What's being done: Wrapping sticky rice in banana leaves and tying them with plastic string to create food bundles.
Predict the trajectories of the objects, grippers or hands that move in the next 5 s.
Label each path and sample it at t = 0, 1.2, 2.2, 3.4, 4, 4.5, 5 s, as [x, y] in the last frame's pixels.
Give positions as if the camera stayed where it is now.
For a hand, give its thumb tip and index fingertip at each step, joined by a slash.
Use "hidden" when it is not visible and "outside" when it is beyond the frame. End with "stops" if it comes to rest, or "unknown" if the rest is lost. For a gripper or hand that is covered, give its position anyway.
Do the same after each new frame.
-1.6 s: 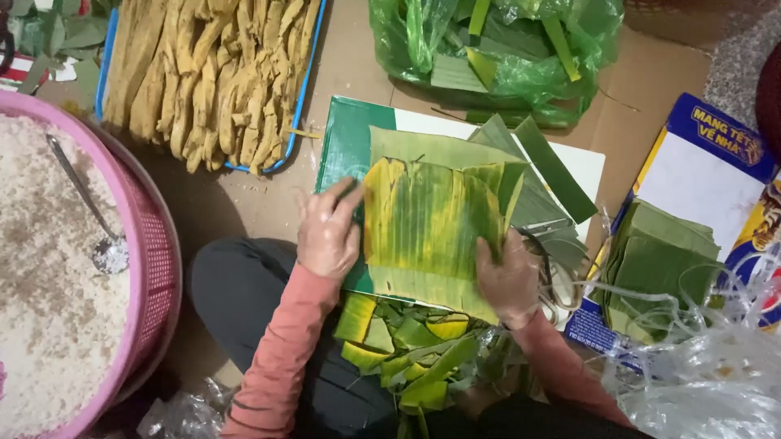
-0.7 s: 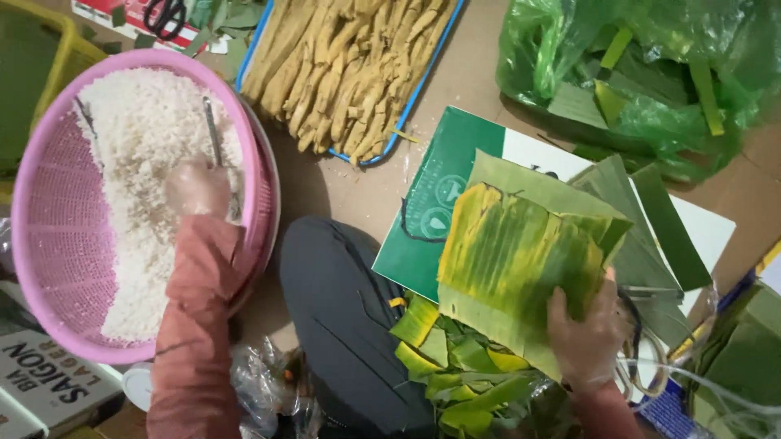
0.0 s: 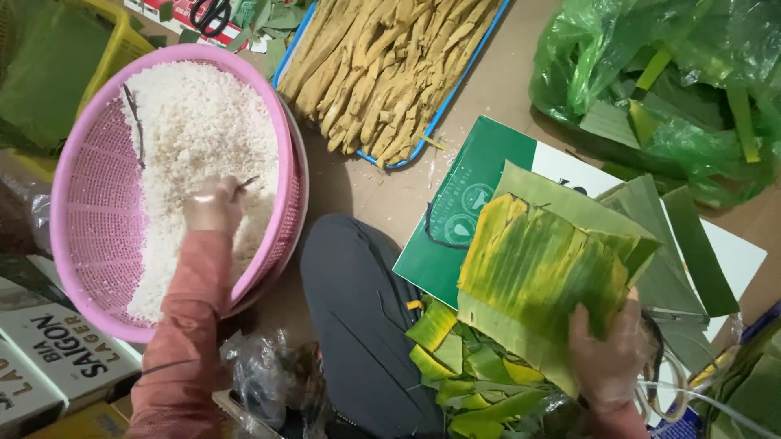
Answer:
metal spoon: [242, 185] [140, 142] [527, 300] [199, 187] [271, 141] stops
yellow-green banana leaf wrapper: [547, 271] [543, 272] [542, 280] [548, 282] [550, 284] [547, 285] [543, 288]
left hand: [235, 199]/[239, 194] [161, 152]/[151, 145] [548, 286]/[546, 285] [183, 183]/[167, 177] [369, 133]/[363, 112] [362, 109]/[367, 101] [368, 90]/[375, 79]
right hand: [585, 305]/[625, 283] [578, 307]/[620, 283] [583, 321]/[620, 303] [589, 323]/[645, 302] [594, 324]/[641, 305] [591, 329]/[636, 310] [590, 333]/[625, 318]

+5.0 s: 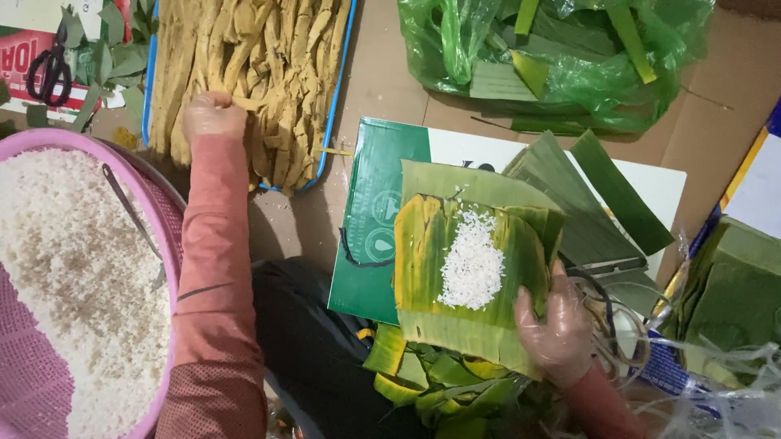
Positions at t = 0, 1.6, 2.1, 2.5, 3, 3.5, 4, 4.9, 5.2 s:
piece of yellow bean filling: [242, 104] [481, 243] stops
piece of yellow bean filling: hidden hidden [410, 244] [472, 265] stops
left hand: [233, 116]/[235, 101] [265, 166]/[275, 133] [410, 244]/[400, 241] [321, 200]/[348, 205] [321, 169]/[300, 161] [307, 172]/[295, 164] [480, 267]/[471, 256] [478, 281]/[470, 276] [482, 281]/[472, 272]
right hand: [529, 291]/[554, 267] [525, 287]/[552, 263] [518, 282]/[544, 259] [521, 286]/[548, 263] [524, 286]/[552, 265] [526, 284]/[550, 262] [525, 283]/[546, 260] [526, 281]/[547, 254] [524, 280]/[544, 253]

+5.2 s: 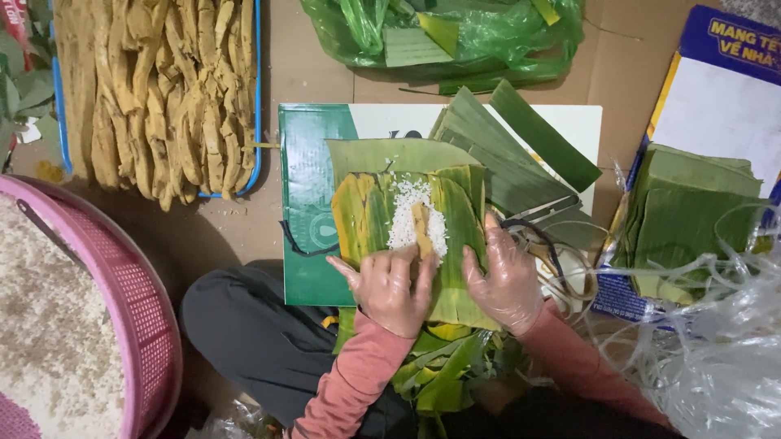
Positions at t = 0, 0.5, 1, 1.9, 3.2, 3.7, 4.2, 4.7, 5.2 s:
metal spoon: [60, 244] [60, 244] [35, 272] [30, 298] outside outside [337, 245] [427, 283] [93, 311]
left hand: [427, 253]/[414, 245] [90, 271]/[84, 262] [71, 274]/[63, 270] [38, 309]/[46, 303] outside outside [355, 246]/[353, 237] [433, 269]/[442, 264] [116, 296]/[119, 294]

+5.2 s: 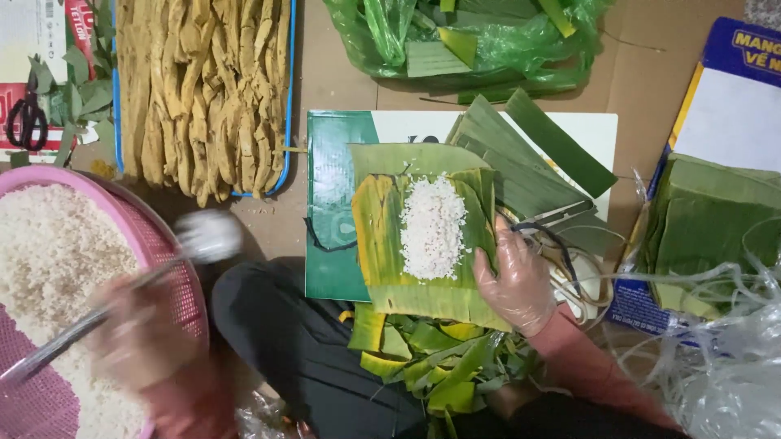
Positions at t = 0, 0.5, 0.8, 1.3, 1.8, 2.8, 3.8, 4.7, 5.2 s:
metal spoon: [120, 296] [120, 313] [120, 322] stops
yellow-green banana leaf wrapper: [425, 234] [432, 230] [434, 234] [448, 232] [437, 230] [444, 245] [453, 244] [456, 238] [450, 240]
right hand: [485, 248]/[500, 214] [482, 246]/[504, 210] [483, 254]/[506, 218] [479, 257]/[486, 233] [456, 283]/[452, 250] [456, 276]/[450, 240] [459, 271]/[453, 228] [476, 269]/[485, 235] [471, 252]/[473, 251]

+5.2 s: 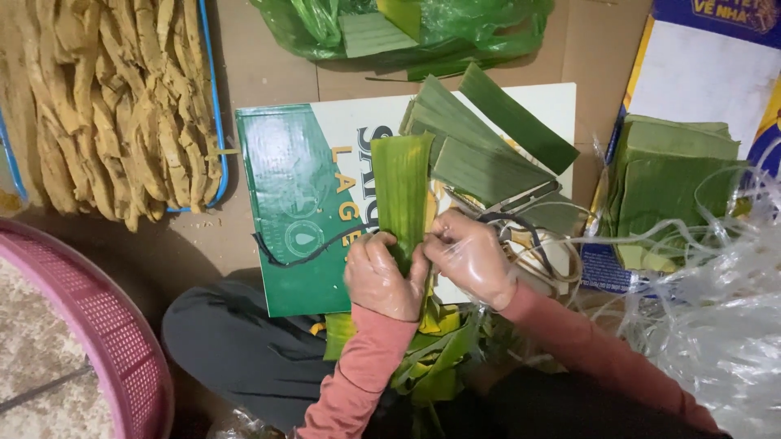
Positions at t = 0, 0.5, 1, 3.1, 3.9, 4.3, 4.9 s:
black tying string: [330, 244] [330, 244] [330, 244] [420, 204] [406, 235] [403, 228] [410, 236]
right hand: [428, 241]/[430, 240] [540, 343]/[529, 311] [468, 273]/[469, 272] [433, 247]/[437, 238] [403, 229]/[395, 224] [403, 220]/[406, 214] [421, 238]/[410, 233]

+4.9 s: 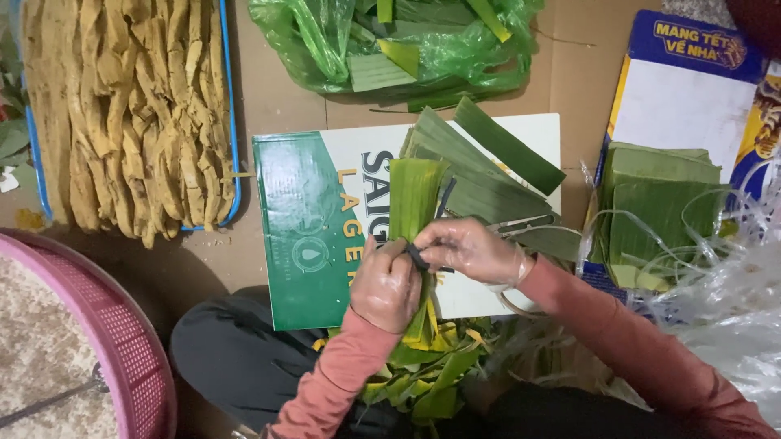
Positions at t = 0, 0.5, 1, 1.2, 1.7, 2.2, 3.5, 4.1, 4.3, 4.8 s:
black tying string: [417, 255] [415, 255] [415, 253] [414, 251] [410, 255] [414, 250] [393, 227] [398, 233] [409, 231] [402, 234]
left hand: [413, 262]/[409, 254] [397, 267]/[397, 269] [406, 265]/[399, 265] [391, 273]/[381, 282] [363, 291]/[367, 286] [335, 267]/[327, 257] [403, 250]/[400, 249] [405, 256]/[408, 251] [407, 260]/[400, 243] [401, 263]/[398, 260]
right hand: [428, 258]/[417, 252] [430, 254]/[427, 248] [431, 252]/[431, 247] [431, 249]/[433, 247] [427, 249]/[435, 248] [430, 247]/[436, 248] [424, 241]/[430, 245] [417, 259]/[417, 260] [421, 251]/[420, 247] [417, 269]/[414, 264]

